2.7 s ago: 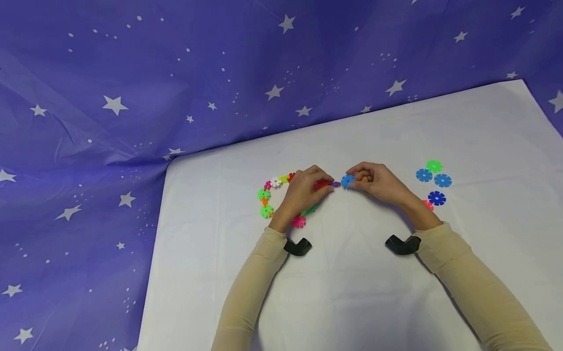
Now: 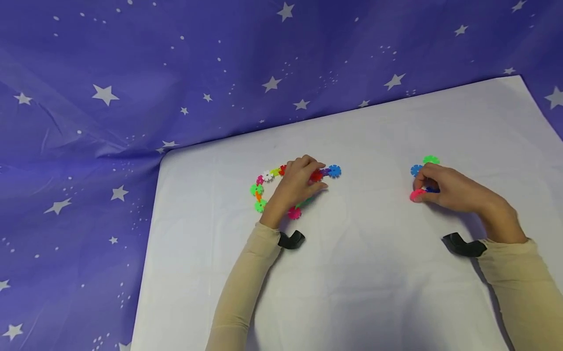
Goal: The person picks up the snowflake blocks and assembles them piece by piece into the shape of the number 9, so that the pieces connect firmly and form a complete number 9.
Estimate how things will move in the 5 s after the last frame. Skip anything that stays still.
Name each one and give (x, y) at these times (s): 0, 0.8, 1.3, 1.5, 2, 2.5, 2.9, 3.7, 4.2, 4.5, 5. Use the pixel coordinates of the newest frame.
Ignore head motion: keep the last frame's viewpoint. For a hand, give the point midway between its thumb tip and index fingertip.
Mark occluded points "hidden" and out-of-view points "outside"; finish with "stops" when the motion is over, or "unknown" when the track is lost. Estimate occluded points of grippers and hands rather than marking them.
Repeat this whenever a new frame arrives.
pink snowflake block: (418, 196) (347, 173) stops
light blue snowflake block: (416, 171) (416, 171) (416, 171) (416, 171) (416, 171) (416, 171) (417, 167) (400, 161) (358, 175) (356, 177) (353, 181)
left hand: (326, 177) (334, 172) (334, 172) (336, 172) (336, 174) (337, 172) (335, 171) (334, 170) (343, 170) stops
right hand: (415, 196) (347, 173) (344, 176) (343, 176) (343, 177) (349, 170) (412, 167) (397, 164) (356, 175) (355, 178) (353, 183)

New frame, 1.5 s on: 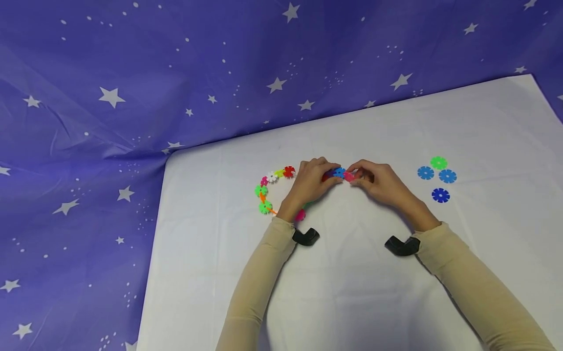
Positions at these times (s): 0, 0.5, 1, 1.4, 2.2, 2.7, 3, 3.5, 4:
light blue snowflake block: (425, 173) (425, 173) (425, 173) (424, 168) (407, 163) (364, 176) (362, 178) stops
right hand: (349, 177) (348, 178) (354, 171) (419, 169) (404, 165) (362, 176) (360, 179) stops

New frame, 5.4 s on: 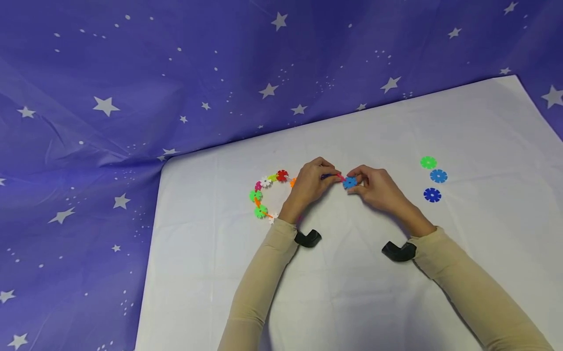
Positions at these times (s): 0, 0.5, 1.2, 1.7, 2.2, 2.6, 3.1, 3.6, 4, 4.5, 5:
green snowflake block: (428, 163) (428, 163) (428, 163) (423, 162) (361, 182) (360, 184) stops
left hand: (340, 176) (340, 176) (341, 176) (351, 184) stops
right hand: (348, 184) (346, 183) (432, 161) (425, 162) (361, 184) (358, 187) (354, 190) stops

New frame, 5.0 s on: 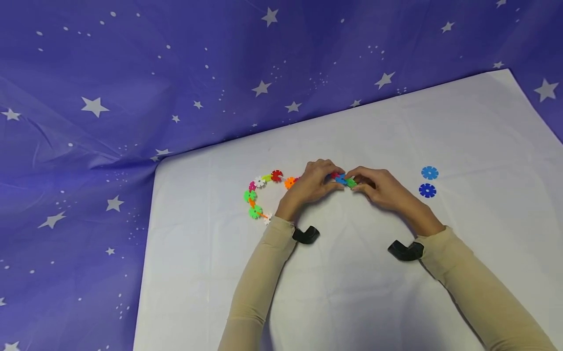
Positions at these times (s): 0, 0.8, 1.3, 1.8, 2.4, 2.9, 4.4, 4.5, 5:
light blue snowflake block: (429, 173) (429, 173) (417, 169) (362, 184) (359, 187) stops
dark blue snowflake block: (428, 190) (428, 190) (428, 190) (428, 190) (428, 190) (428, 190) (426, 192) (426, 191) (379, 187)
left hand: (344, 181) (342, 178) (343, 177) (347, 180) (348, 182) (348, 182) (356, 187) (357, 188) (360, 190)
right hand: (349, 184) (433, 172) (419, 166) (361, 182) (356, 187) (355, 188) (432, 194) (432, 194) (387, 192)

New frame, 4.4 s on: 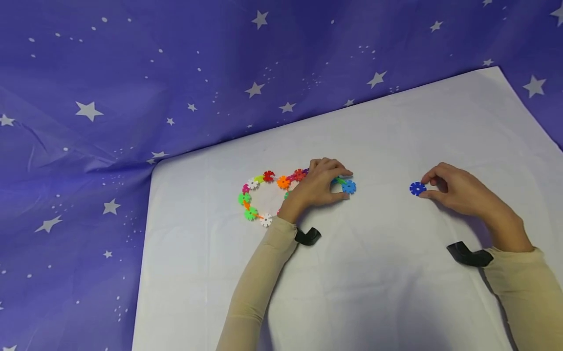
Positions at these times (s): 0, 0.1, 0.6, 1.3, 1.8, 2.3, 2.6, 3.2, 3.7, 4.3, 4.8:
dark blue snowflake block: (418, 189) (418, 188) (372, 185) (359, 188) (360, 188) (359, 187) (358, 188) (356, 187) (354, 189) stops
left hand: (350, 185) (351, 187) (353, 189) (352, 187) (352, 187) (351, 186) (351, 186) (352, 187) (351, 189) (314, 176) (239, 188)
right hand: (425, 191) (424, 191) (380, 190) (364, 192) (365, 192) (364, 191) (364, 191) (356, 187) (356, 191) (355, 193) (348, 180)

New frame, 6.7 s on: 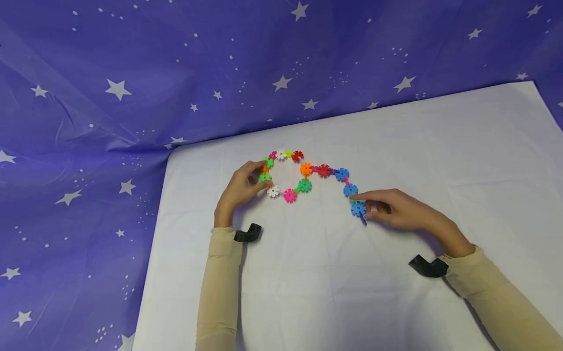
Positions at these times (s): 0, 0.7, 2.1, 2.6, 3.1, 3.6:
multicolored snowflake block assembly: (289, 175) (296, 169) (313, 173) (313, 173) (315, 174) (317, 180)
purple snowflake block: (333, 172) (339, 184) (346, 208) (346, 212) (346, 215) (344, 224)
light blue snowflake block: (342, 175) (346, 190) (350, 216) (350, 220) (349, 223) (347, 233)
pink snowflake block: (347, 182) (346, 199) (348, 225) (347, 229) (346, 233) (343, 243)
light blue snowflake block: (351, 191) (346, 208) (343, 234) (342, 239) (341, 242) (337, 252)
green snowflake block: (354, 200) hidden (338, 244) (338, 247) (336, 252) (333, 261)
light blue snowflake block: (358, 209) (346, 228) (333, 253) (333, 257) (331, 261) (326, 270)
dark blue snowflake block: (363, 219) (346, 240) (330, 265) (329, 268) (326, 272) (319, 279)
left hand: (267, 173) (275, 166) (295, 176) (294, 181) (294, 183) (295, 186)
right hand: (360, 210) (348, 231) (331, 171) (333, 181) (335, 182) (338, 190)

